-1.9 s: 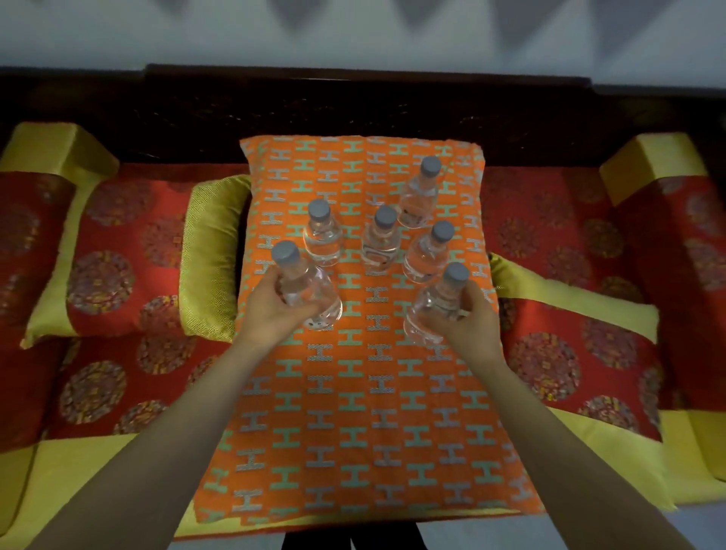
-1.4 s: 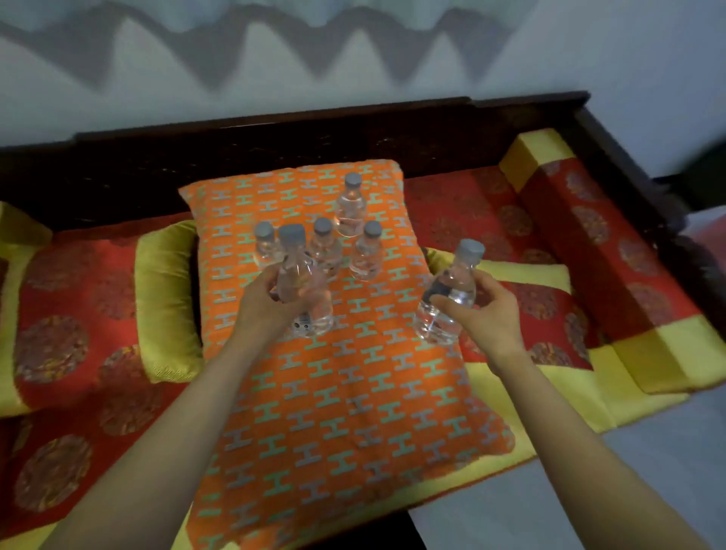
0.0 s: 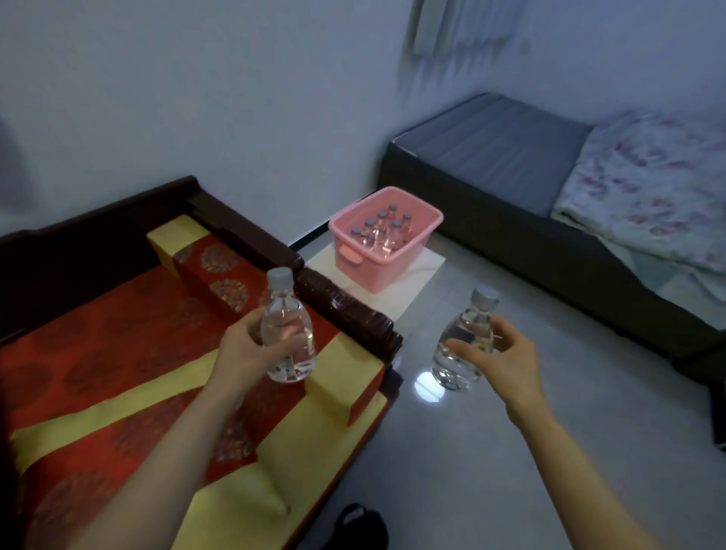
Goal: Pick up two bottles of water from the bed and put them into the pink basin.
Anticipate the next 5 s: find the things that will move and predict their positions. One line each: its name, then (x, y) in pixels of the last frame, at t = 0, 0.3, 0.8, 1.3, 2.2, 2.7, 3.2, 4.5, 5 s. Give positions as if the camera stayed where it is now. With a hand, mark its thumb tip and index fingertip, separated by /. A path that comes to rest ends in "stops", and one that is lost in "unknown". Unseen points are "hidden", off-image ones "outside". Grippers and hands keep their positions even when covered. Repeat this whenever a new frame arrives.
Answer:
clear water bottle with gray cap: (286, 329) (357, 237) (410, 187) (405, 191) (374, 232) (374, 245) (376, 236) hidden hidden
clear water bottle with gray cap: (465, 342) (486, 240) (502, 182) (468, 172) (394, 219) (387, 233) (388, 226) hidden hidden
left hand: (305, 341)/(291, 310) (373, 252)/(361, 232) (429, 190)/(402, 180) (420, 194)/(398, 187) (388, 231)/(368, 231) (380, 243)/(363, 243) (379, 240)/(376, 233) (362, 151)/(321, 159) outside
right hand: (448, 346)/(467, 318) (472, 247)/(486, 228) (492, 187)/(498, 171) (465, 179)/(465, 165) (391, 227)/(390, 216) (386, 237)/(384, 232) (392, 229)/(387, 226) (364, 137)/(340, 108) (354, 307)/(303, 274)

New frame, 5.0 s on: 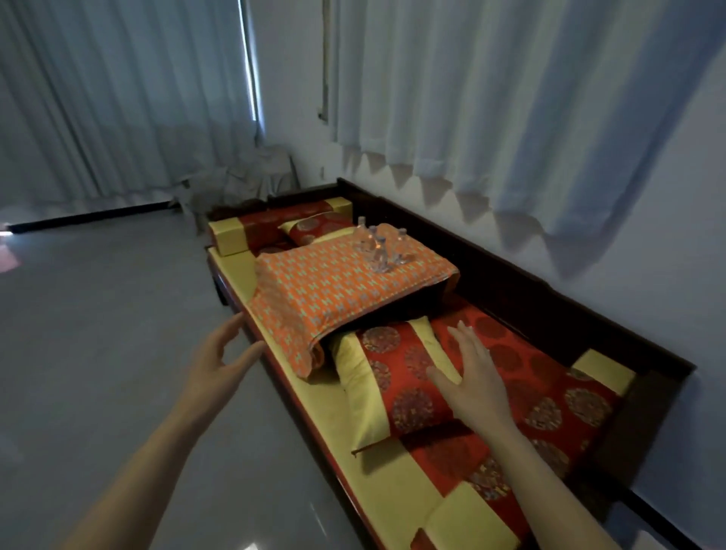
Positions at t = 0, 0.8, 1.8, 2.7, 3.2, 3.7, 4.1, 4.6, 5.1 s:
clear water bottle with gray cap: (363, 235) (363, 235) (363, 235) (361, 240) (360, 246) (352, 232) (357, 233) (356, 255) (372, 318)
clear water bottle with gray cap: (372, 245) (372, 245) (372, 245) (372, 249) (375, 256) (365, 246) (362, 245) (335, 290) (313, 398)
left hand: (265, 346)/(248, 314) (154, 223)/(141, 209) (269, 199)/(272, 194) (350, 231)/(361, 221) (354, 236)/(360, 232) (345, 220)/(352, 217) (342, 220)/(354, 215) (329, 243)/(344, 230) (330, 302)/(360, 290)
right hand: (428, 366)/(448, 326) (269, 236)/(287, 216) (319, 227)/(336, 220) (357, 233)/(373, 231) (362, 239)/(375, 239) (354, 226)/(364, 226) (348, 225)/(357, 224) (318, 261)/(333, 262) (296, 348)/(313, 366)

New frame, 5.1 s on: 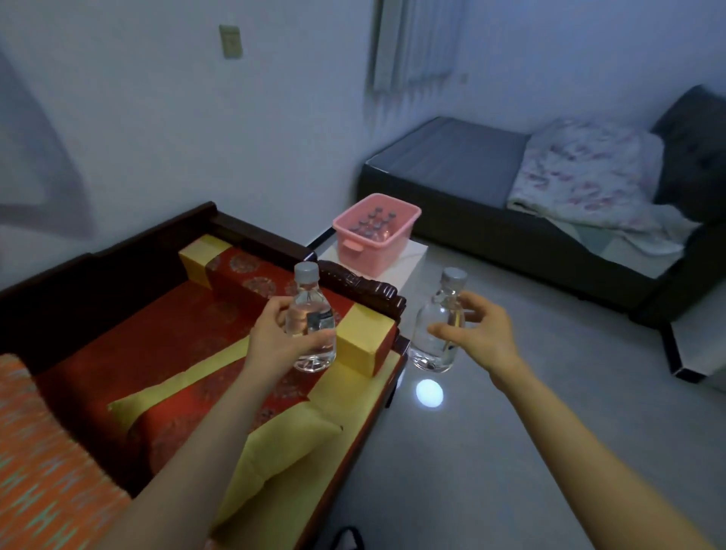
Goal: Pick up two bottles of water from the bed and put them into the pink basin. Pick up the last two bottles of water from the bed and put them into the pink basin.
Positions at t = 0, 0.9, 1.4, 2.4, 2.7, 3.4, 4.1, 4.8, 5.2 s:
clear water bottle with gray cap: (310, 319) (403, 203) (409, 183) (388, 201) (389, 213) (392, 223) (394, 219) stops
clear water bottle with gray cap: (438, 322) (489, 192) (467, 157) (403, 188) (401, 203) (401, 209) (402, 206) (416, 175) hidden
left hand: (333, 337)/(304, 308) (412, 217)/(391, 203) (416, 194)/(393, 189) (395, 213)/(380, 211) (397, 225)/(382, 222) (395, 232)/(390, 232) (397, 228)/(393, 226) (355, 147)/(339, 137) (372, 146)/(355, 139)
right hand: (427, 328)/(441, 297) (479, 210)/(487, 199) (456, 178)/(459, 169) (399, 209)/(398, 203) (403, 221)/(400, 216) (403, 221)/(398, 224) (405, 220)/(401, 221) (373, 142)/(365, 138) (369, 133)/(353, 121)

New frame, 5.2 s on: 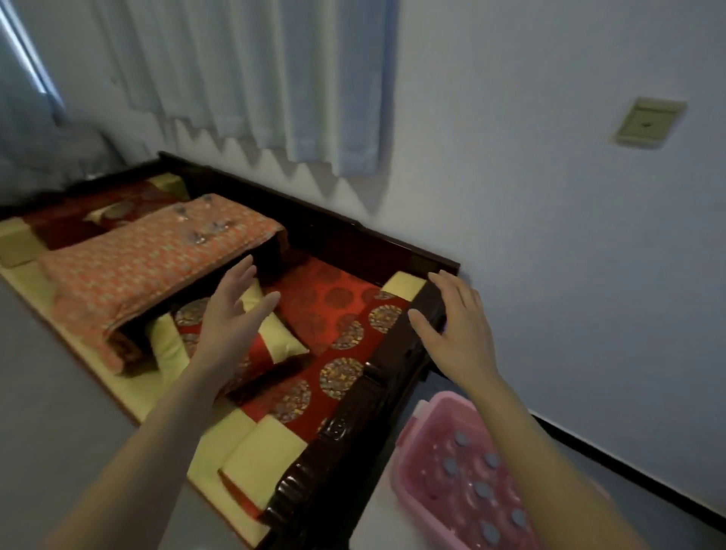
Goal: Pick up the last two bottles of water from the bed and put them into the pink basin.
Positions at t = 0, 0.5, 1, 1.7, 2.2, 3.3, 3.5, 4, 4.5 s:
clear water bottle with gray cap: (193, 231) (193, 231) (193, 231) (193, 231) (193, 231) (189, 235) (189, 235) (167, 222) (89, 237)
clear water bottle with gray cap: (216, 218) (216, 218) (216, 218) (216, 218) (216, 218) (215, 220) (215, 221) (175, 207) (139, 199)
left hand: (279, 287)/(255, 249) outside outside outside (15, 185)/(24, 175) (188, 211)/(206, 201) (190, 212)/(207, 205) (149, 198)/(166, 189) (97, 189)/(109, 173)
right hand: (411, 307)/(429, 272) (112, 323)/(140, 285) (33, 286)/(55, 257) (11, 224)/(31, 206) (93, 213)/(113, 201) (165, 222)/(184, 218) (165, 221)/(184, 219) (142, 205)/(158, 204) (67, 214)/(73, 206)

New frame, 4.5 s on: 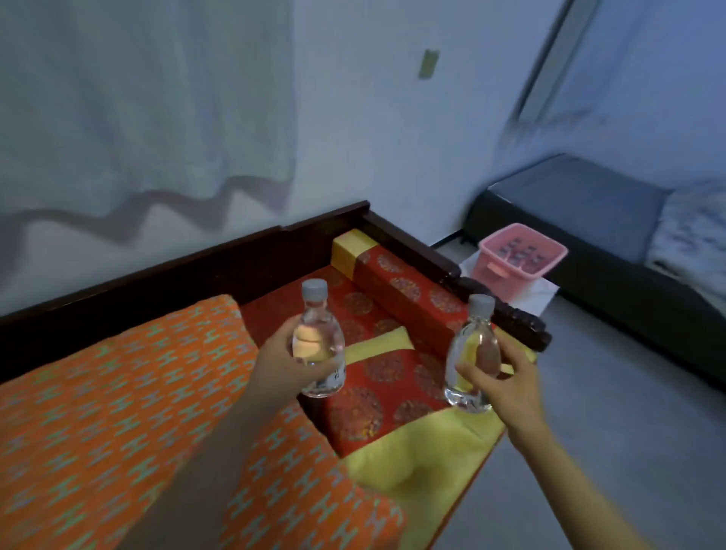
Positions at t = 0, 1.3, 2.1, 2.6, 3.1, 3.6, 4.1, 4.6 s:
clear water bottle with gray cap: (472, 355) (688, 285) (624, 233) (565, 238) (531, 265) (528, 280) stops
clear water bottle with gray cap: (318, 340) (576, 272) (569, 242) (537, 252) (531, 260) (531, 269) (526, 277) (522, 285)
left hand: (339, 363)/(327, 326) (614, 278)/(597, 256) (603, 237)/(582, 224) (559, 247)/(544, 233) (550, 249)/(536, 245) (543, 257)/(535, 255) (534, 267)/(530, 266) (524, 273)/(522, 276)
right hand: (454, 368)/(476, 333) (689, 284)/(706, 269) (634, 233)/(633, 222) (575, 237)/(569, 226) (544, 264)/(528, 256) (536, 274)/(531, 272) stops

